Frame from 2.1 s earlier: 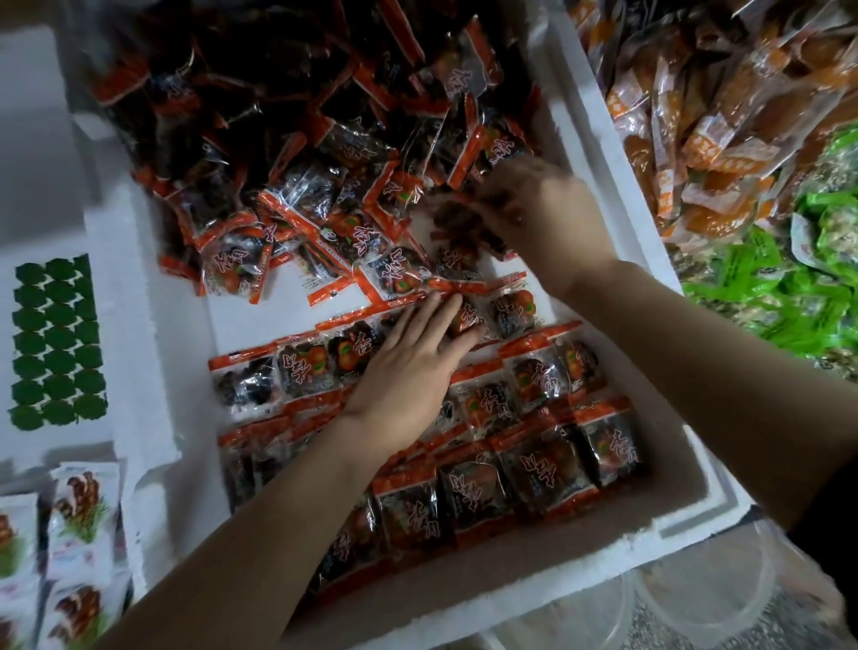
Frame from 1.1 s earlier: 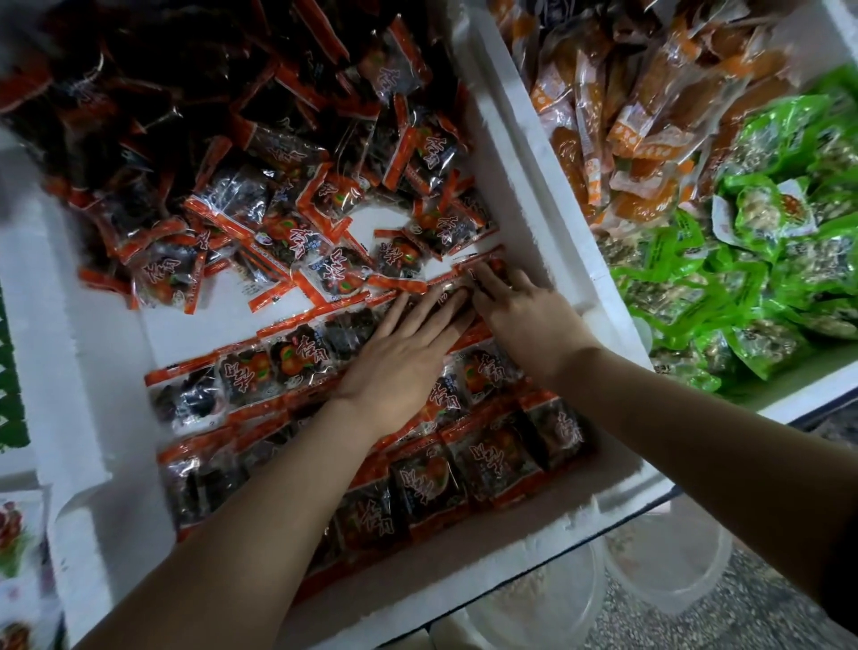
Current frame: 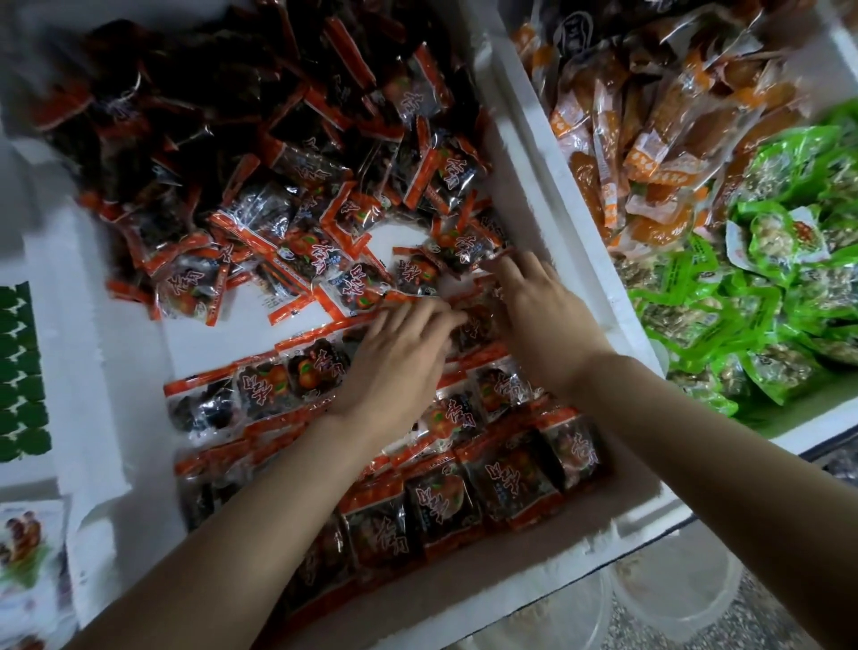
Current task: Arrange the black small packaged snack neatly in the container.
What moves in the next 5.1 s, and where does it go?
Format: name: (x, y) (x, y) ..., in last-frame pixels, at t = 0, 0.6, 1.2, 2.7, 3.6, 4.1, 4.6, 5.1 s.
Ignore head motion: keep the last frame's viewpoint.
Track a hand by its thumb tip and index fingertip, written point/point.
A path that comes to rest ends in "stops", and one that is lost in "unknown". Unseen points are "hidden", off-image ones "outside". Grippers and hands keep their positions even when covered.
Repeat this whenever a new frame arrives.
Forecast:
black snack packet with orange edges: (418, 272) (425, 269) (368, 304) (132, 502) (217, 458) (203, 465) (211, 462) hidden
black snack packet with orange edges: (466, 245) (452, 235) (403, 320) (238, 468) (324, 445) (280, 464) (274, 477) (279, 477)
left hand: (445, 341)/(455, 309) (461, 277)/(415, 265) (372, 296)/(383, 291) (105, 516)/(111, 492) (229, 513)/(275, 433) (210, 534)/(242, 447) (212, 566)/(224, 517) (311, 296)/(275, 245)
right hand: (498, 298)/(483, 255) (456, 245)/(463, 216) (400, 346)/(388, 288) (200, 464)/(213, 428) (304, 428)/(318, 386) (280, 452)/(264, 418) (279, 482)/(250, 428) (358, 296)/(389, 250)

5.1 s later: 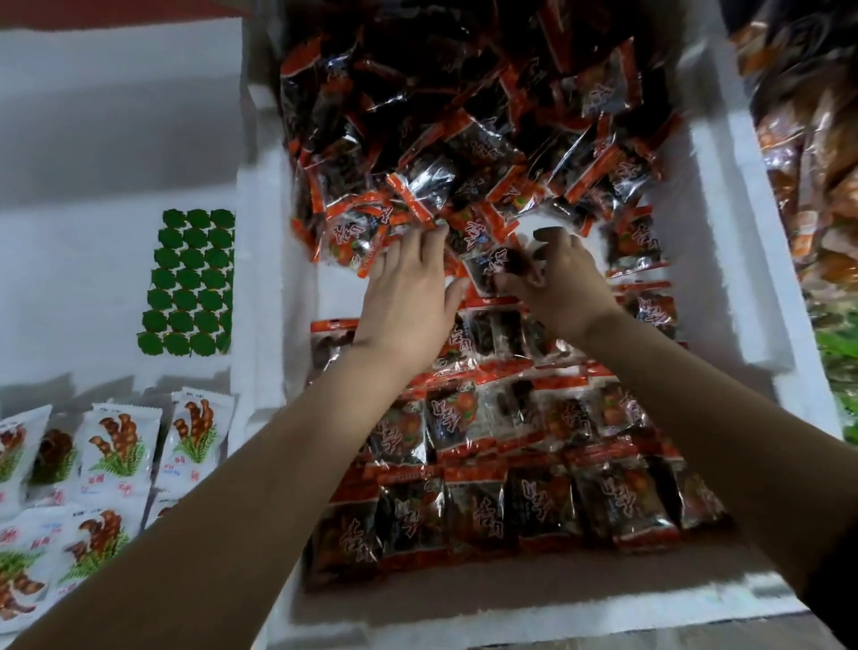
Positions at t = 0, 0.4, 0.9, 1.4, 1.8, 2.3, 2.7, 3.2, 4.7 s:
black snack packet with orange edges: (493, 268) (499, 262) (539, 256) (529, 405) (521, 419) (520, 420) (527, 416) stops
black snack packet with orange edges: (472, 230) (471, 232) (438, 238) (460, 417) (471, 427) (470, 419) (466, 430) stops
black snack packet with orange edges: hidden hidden hidden (525, 206) (525, 206) (525, 206) (525, 206) (523, 219) (629, 393)
black snack packet with orange edges: (427, 251) (427, 251) (427, 251) (427, 251) (427, 251) (427, 251) (427, 251) (423, 240) (525, 327)
left hand: (465, 268)/(440, 213) (486, 251)/(442, 206) (451, 241)/(449, 230) (476, 421)/(463, 386) (461, 462)/(474, 387) (454, 464)/(458, 392) (431, 273)/(419, 238) (437, 242)/(409, 237) (579, 336)/(563, 320)
right hand: (499, 278)/(536, 239) (485, 276)/(518, 250) (525, 260)/(562, 224) (523, 407)/(550, 383) (525, 418)/(544, 394) (530, 442)/(522, 393) (542, 269)/(564, 222) (511, 207)/(535, 217) (612, 389)/(626, 395)

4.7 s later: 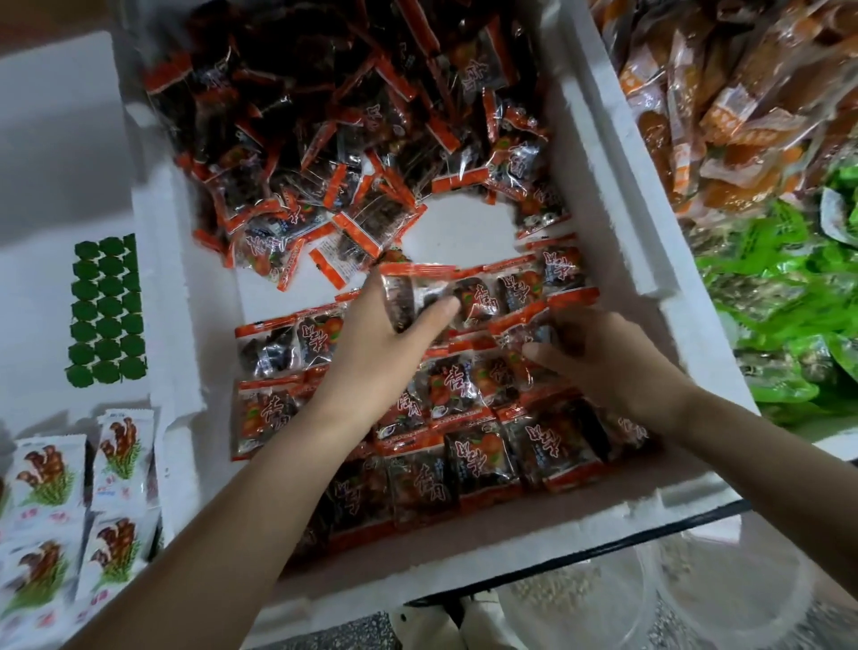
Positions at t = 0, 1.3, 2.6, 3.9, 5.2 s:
black snack packet with orange edges: (530, 342) (546, 347) (551, 352) (535, 358) hidden
black snack packet with orange edges: (416, 295) (488, 374) (484, 376) (446, 386) (446, 386)
black snack packet with orange edges: hidden (393, 272) (393, 272) (404, 258) (511, 289)
black snack packet with orange edges: (375, 218) (375, 218) (375, 218) (357, 201) (464, 268)
left hand: (463, 295)/(445, 282) (516, 385)/(515, 354) (501, 397)/(516, 339) (357, 187)/(356, 170) (459, 277)/(453, 236)
right hand: (518, 342)/(532, 345) (506, 363)/(501, 341) (550, 361)/(563, 324) (429, 251)/(444, 224) (492, 323)/(517, 277)

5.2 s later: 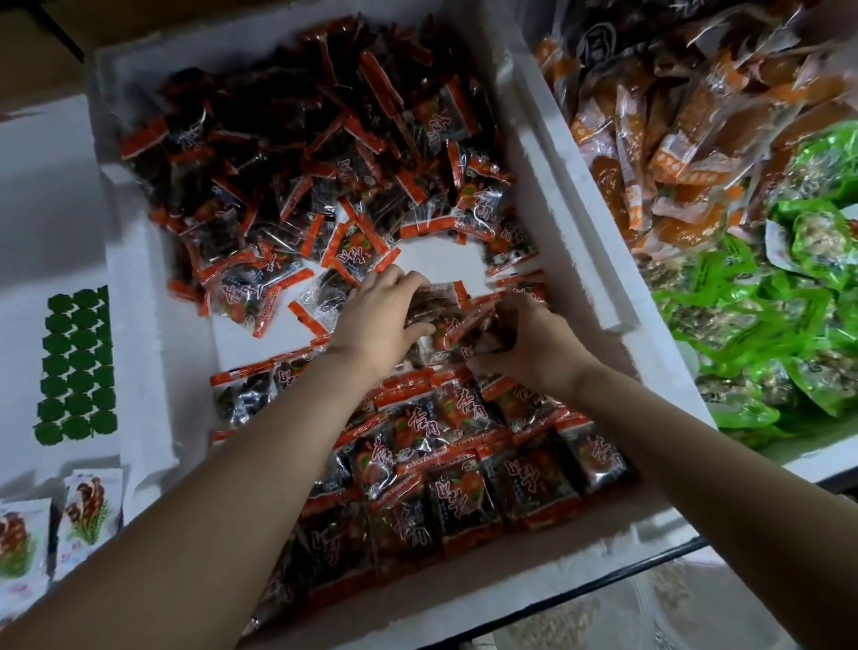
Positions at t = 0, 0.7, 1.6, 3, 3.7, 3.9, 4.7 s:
black snack packet with orange edges: (480, 328) (497, 317) (562, 365) (533, 377) hidden hidden hidden
black snack packet with orange edges: (436, 308) (422, 321) (471, 357) (451, 389) (478, 329) stops
left hand: (433, 315)/(426, 276) (445, 337)/(442, 331) (483, 359)/(477, 376) (466, 373)/(465, 379) (492, 352)/(485, 308) (486, 359)/(489, 310) (485, 362)/(489, 317)
right hand: (465, 360)/(488, 314) (506, 307)/(507, 307) (568, 404)/(583, 365) (521, 407)/(497, 340) (555, 291)/(517, 270) (519, 329)/(541, 300) (583, 340)/(534, 288)

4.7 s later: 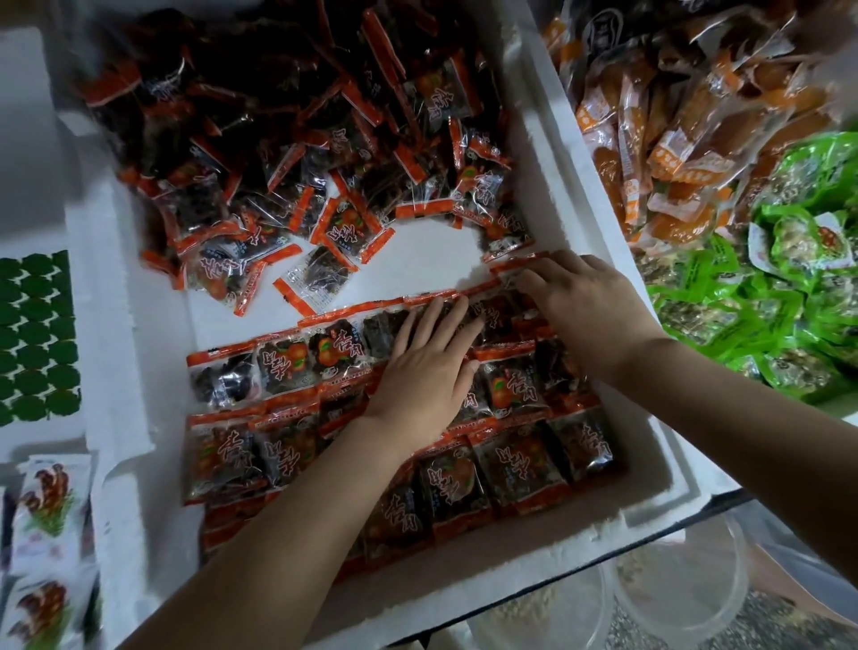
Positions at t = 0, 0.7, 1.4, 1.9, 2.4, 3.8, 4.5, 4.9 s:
black snack packet with orange edges: (314, 279) (321, 274) (251, 283) (202, 356) (12, 394) (298, 416) (270, 367) (273, 364)
black snack packet with orange edges: (350, 230) (350, 231) (336, 255) (280, 337) (225, 367) (203, 376) stops
black snack packet with orange edges: (223, 271) (223, 271) (223, 271) (223, 271) (223, 271) (223, 271) (223, 271) (216, 254)
left hand: (479, 350)/(484, 304) (333, 287)/(300, 250) (278, 277)/(238, 247) (236, 341)/(216, 321) (55, 380)/(46, 356) (302, 388)/(274, 323) (268, 382)/(236, 327) (244, 249)/(208, 174)
right hand: (575, 332)/(530, 277) (364, 244)/(386, 242) (375, 257)/(386, 254) (280, 340)/(294, 326) (225, 346)/(224, 317) (313, 417)/(306, 402) (284, 331)/(290, 284) (388, 246)/(375, 181)

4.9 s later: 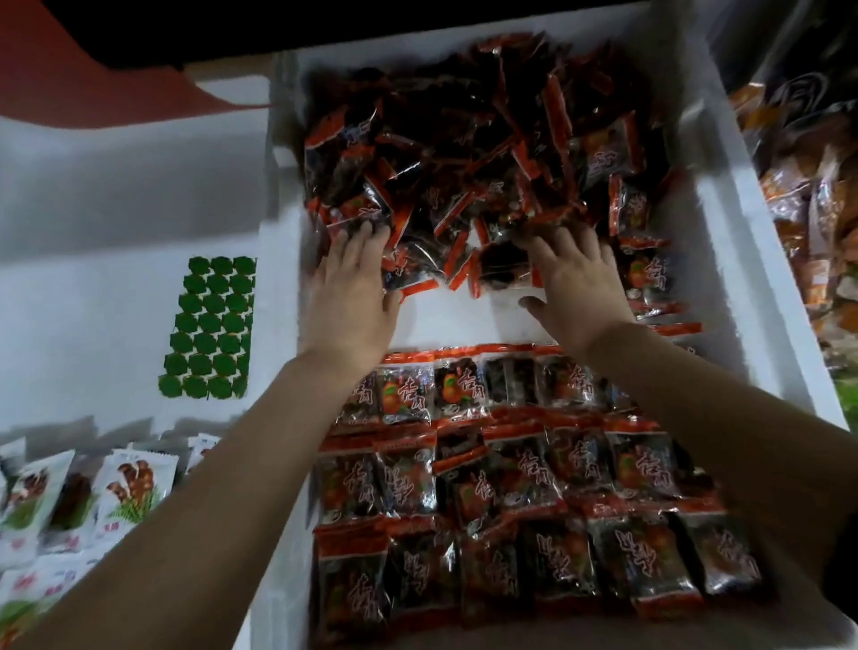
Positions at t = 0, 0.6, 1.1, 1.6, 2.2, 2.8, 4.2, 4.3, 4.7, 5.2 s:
black snack packet with orange edges: (367, 279) (372, 253) (345, 385) (373, 358) (473, 356) (479, 350) (524, 374) (525, 374) (524, 382) (477, 393)
black snack packet with orange edges: (504, 264) (502, 279) (547, 318) (547, 318) (544, 308) (575, 270) (579, 377) (583, 376) (571, 393) (526, 389)
left hand: (396, 279)/(381, 209) (378, 252)/(371, 228) (374, 384)/(348, 352) (403, 362)/(372, 365) (502, 346)/(485, 334) (512, 346)/(489, 331) (544, 390)/(539, 332) (543, 392)/(536, 333) (537, 396)/(531, 337) (487, 348)/(486, 303)
right hand: (525, 292)/(524, 228) (500, 268)/(518, 289) (438, 402)/(493, 316) (453, 366)/(477, 311) (533, 323)/(551, 265) (574, 284)/(573, 251) (583, 420)/(577, 312) (559, 408)/(591, 315) (564, 425)/(543, 318) (521, 367)/(527, 284)

